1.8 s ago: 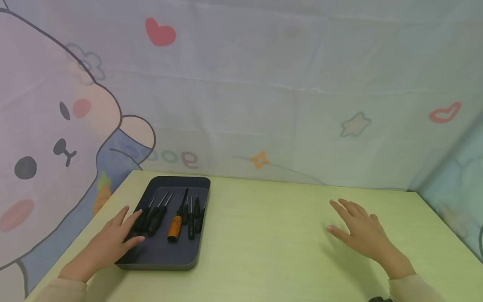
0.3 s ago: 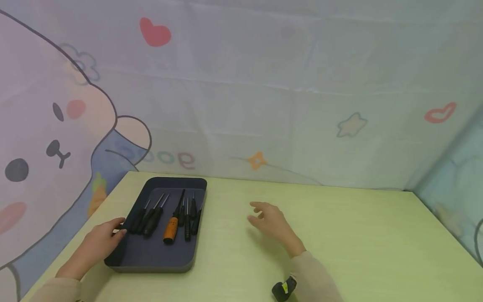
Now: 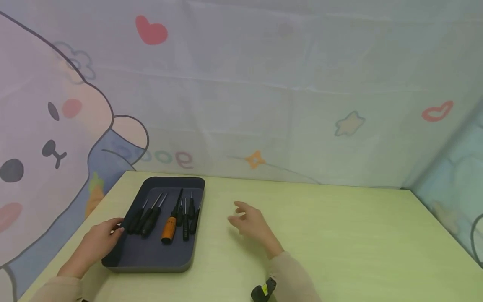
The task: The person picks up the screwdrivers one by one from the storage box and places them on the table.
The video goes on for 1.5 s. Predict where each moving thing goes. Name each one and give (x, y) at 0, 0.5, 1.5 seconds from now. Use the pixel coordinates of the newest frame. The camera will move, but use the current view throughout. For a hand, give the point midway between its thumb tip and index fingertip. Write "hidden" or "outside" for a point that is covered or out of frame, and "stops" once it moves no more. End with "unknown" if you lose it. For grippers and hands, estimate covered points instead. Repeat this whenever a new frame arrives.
right hand: (230, 206) (209, 214) (197, 219)

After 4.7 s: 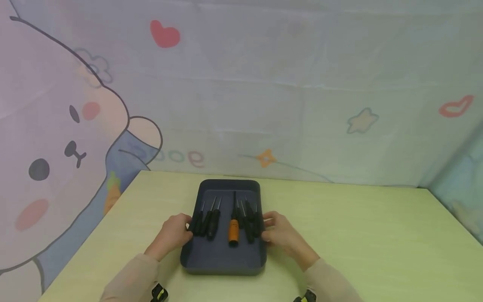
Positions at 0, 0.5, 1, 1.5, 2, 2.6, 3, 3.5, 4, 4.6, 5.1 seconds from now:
dark gray storage tray: (226, 226) (240, 226) (251, 226) (261, 227) (268, 228) (276, 229) (280, 230) (286, 230) stops
large black-handled screwdriver: (214, 219) (228, 219) (238, 219) (246, 219) (254, 220) (261, 221) (265, 222) (270, 222) stops
left hand: (192, 224) (204, 223) (216, 224) (224, 225) (231, 226) (238, 227) (243, 227) (247, 228) stops
right hand: (260, 223) (272, 224) (283, 225) (290, 225) (298, 225) (306, 227) (311, 227) (316, 228) stops

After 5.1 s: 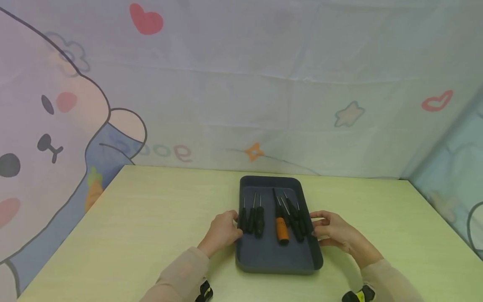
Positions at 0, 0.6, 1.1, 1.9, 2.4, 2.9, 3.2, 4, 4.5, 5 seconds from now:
right hand: (305, 220) (309, 212) (304, 204) (294, 197) (285, 195) (274, 195) (269, 196) (258, 200) (256, 201) (255, 203)

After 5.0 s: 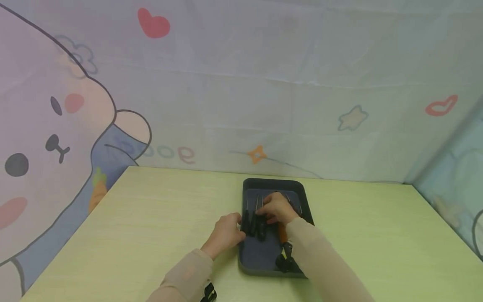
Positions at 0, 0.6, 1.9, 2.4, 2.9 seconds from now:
large black-handled screwdriver: (262, 221) (263, 220) (264, 215) (268, 209) (275, 206)
right hand: (257, 205) (258, 204) (259, 197) (262, 193) (269, 190)

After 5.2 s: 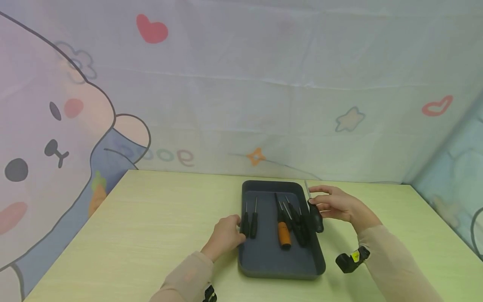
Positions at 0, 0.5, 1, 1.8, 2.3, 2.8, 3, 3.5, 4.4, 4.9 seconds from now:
large black-handled screwdriver: (314, 210) (320, 214) (324, 217) (328, 223) (329, 228) (328, 232) stops
right hand: (303, 193) (308, 196) (312, 200) (316, 206) (318, 211) (317, 216) (317, 216) (317, 217) (318, 217) (317, 211)

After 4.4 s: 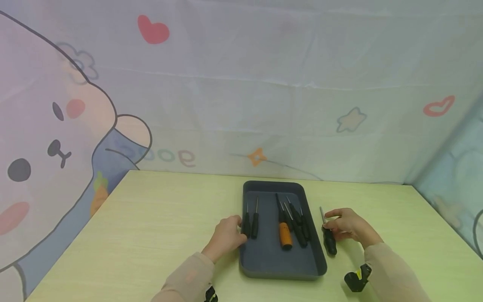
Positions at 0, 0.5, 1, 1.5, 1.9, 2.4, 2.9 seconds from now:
right hand: (319, 217) (318, 211) (313, 204) (307, 199) (302, 197) (295, 196) (286, 197)

